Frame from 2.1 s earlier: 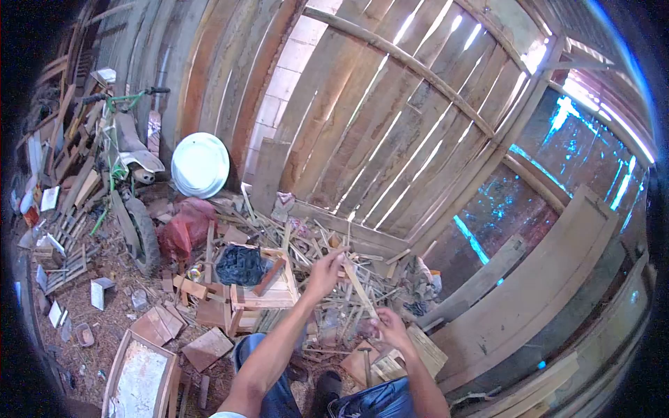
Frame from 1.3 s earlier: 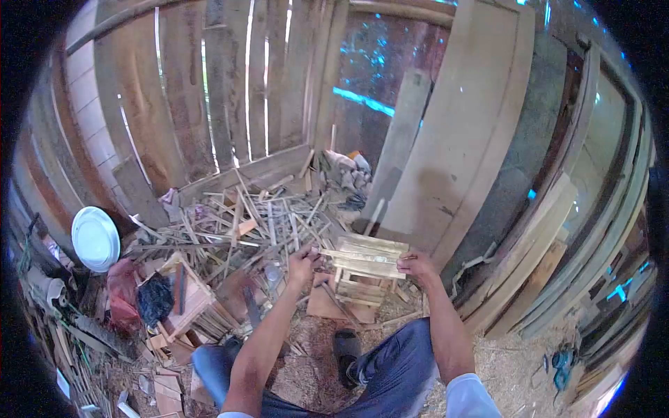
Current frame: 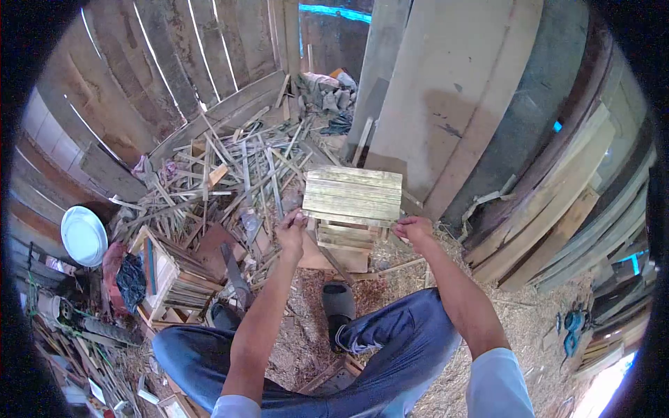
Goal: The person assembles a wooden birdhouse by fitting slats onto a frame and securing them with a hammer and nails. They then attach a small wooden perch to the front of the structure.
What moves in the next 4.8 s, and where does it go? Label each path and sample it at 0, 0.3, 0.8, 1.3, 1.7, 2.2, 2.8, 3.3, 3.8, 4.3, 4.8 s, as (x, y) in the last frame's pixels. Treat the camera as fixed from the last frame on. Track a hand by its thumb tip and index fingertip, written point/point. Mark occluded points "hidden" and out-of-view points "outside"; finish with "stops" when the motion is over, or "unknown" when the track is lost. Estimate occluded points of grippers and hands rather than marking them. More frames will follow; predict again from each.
claw hammer with wooden handle: (331, 260) (331, 260) (331, 260) (331, 260) (331, 260) (331, 260) (331, 260) (331, 260) (331, 260) (331, 260) (320, 250)
left hand: (301, 212)/(300, 210) (305, 213)/(301, 208) (306, 213)/(302, 209) (307, 214)/(304, 209) (306, 212)/(302, 208) (307, 212)/(304, 208) (307, 208)/(305, 206) (306, 209)/(304, 207) (307, 212)/(305, 208) (307, 215)/(297, 207) (286, 260)/(284, 258)
right hand: (397, 224)/(396, 221) (398, 221)/(398, 218) (399, 220)/(397, 219) (398, 220)/(397, 221) (400, 220)/(399, 220) (404, 214)/(411, 212) (397, 218)/(400, 219) (397, 220)/(397, 215) (400, 223)/(400, 218) (402, 226)/(405, 222) (337, 276)/(341, 262)

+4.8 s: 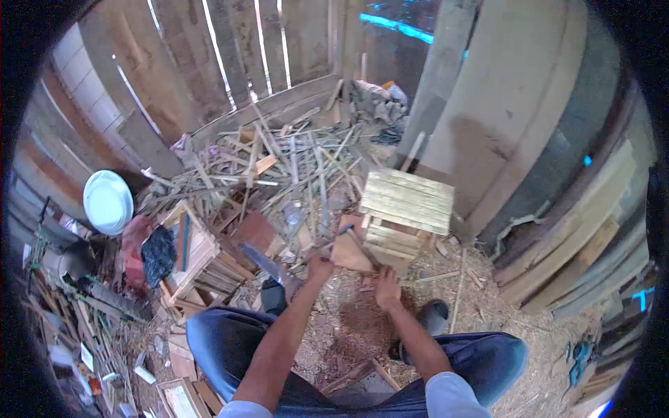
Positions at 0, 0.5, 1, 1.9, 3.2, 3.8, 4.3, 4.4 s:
claw hammer with wooden handle: (365, 251) (329, 268) (217, 228) (196, 237) (199, 234) (354, 209) (451, 242) (457, 241)
left hand: (331, 256)/(329, 254) (310, 263)/(305, 258) (202, 205)/(202, 205) (169, 233)/(167, 232) (165, 223)/(163, 219) (327, 179)/(328, 177) (440, 226)/(445, 222) (442, 225)/(445, 220)
right hand: (377, 279)/(384, 265) (320, 282)/(329, 284) (201, 222)/(208, 213) (183, 235)/(188, 231) (183, 232)/(189, 228) (334, 190)/(335, 191) (444, 222)/(442, 224) (452, 224)/(450, 226)

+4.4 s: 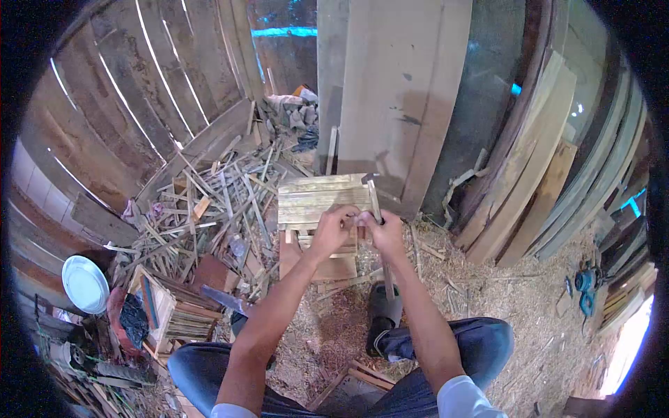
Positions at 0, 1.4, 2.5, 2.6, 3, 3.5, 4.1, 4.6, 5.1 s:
claw hammer with wooden handle: (379, 228) (390, 241) (389, 260) (392, 254) (386, 258) (380, 256) stops
right hand: (366, 214)/(366, 216) (384, 224)/(387, 222) (384, 256)/(391, 254) (386, 255)/(390, 256) (378, 258)/(386, 255) (376, 262)/(386, 259) (374, 264)/(382, 266) stops

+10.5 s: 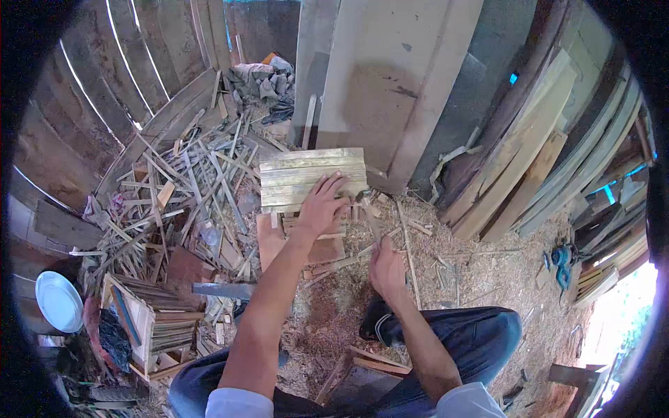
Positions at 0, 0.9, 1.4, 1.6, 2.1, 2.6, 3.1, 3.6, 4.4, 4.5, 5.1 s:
claw hammer with wooden handle: (376, 236) (388, 227) (377, 237) (387, 225) (385, 229) (380, 234) (393, 239) (385, 245) (380, 234) (376, 236) (380, 230)
left hand: (344, 204)/(349, 198) (346, 206)/(348, 201) (346, 206)/(350, 198) (346, 207)/(349, 200) (352, 201)/(350, 195) (356, 201)/(347, 191) (355, 199)/(345, 192) (354, 200)/(344, 192) (351, 201)/(348, 178) (352, 200)/(345, 182) (350, 198)/(346, 173)

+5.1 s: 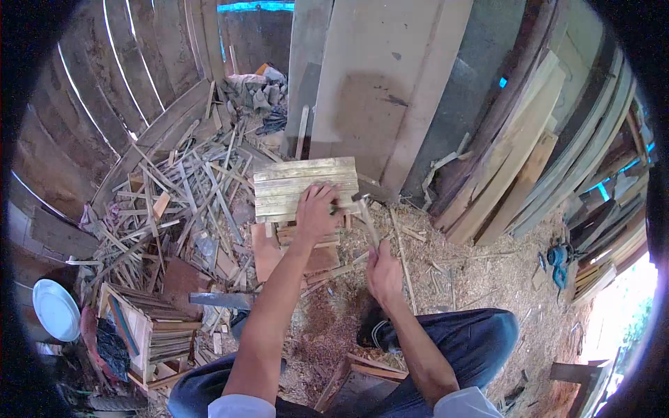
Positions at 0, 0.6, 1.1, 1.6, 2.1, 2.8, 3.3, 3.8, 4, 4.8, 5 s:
thin wooden slat: (307, 215) (307, 216) (308, 215) (303, 214) (119, 280) (127, 360) (143, 355) stops
claw hammer with wooden handle: (373, 237) (373, 238) (388, 229) (367, 204) (220, 245) (179, 303) (184, 333) (146, 332) (143, 332) (153, 346) (154, 344)
left hand: (344, 206)/(339, 182) (343, 208)/(338, 184) (344, 210)/(338, 195) (321, 211)/(325, 200) (127, 272)/(119, 252) (124, 334)/(94, 319) (146, 338)/(142, 332) (148, 335)/(145, 336) (147, 336)/(145, 335) (145, 339)/(143, 337) (143, 336)/(140, 333)
right hand: (371, 249)/(380, 243) (368, 248)/(376, 246) (380, 230)/(386, 234) (352, 206)/(360, 204) (214, 260)/(222, 254) (173, 313)/(176, 297) (192, 345)/(195, 333) (145, 340)/(153, 327) (143, 340)/(148, 324) (160, 349)/(156, 340) (160, 349)/(159, 339)

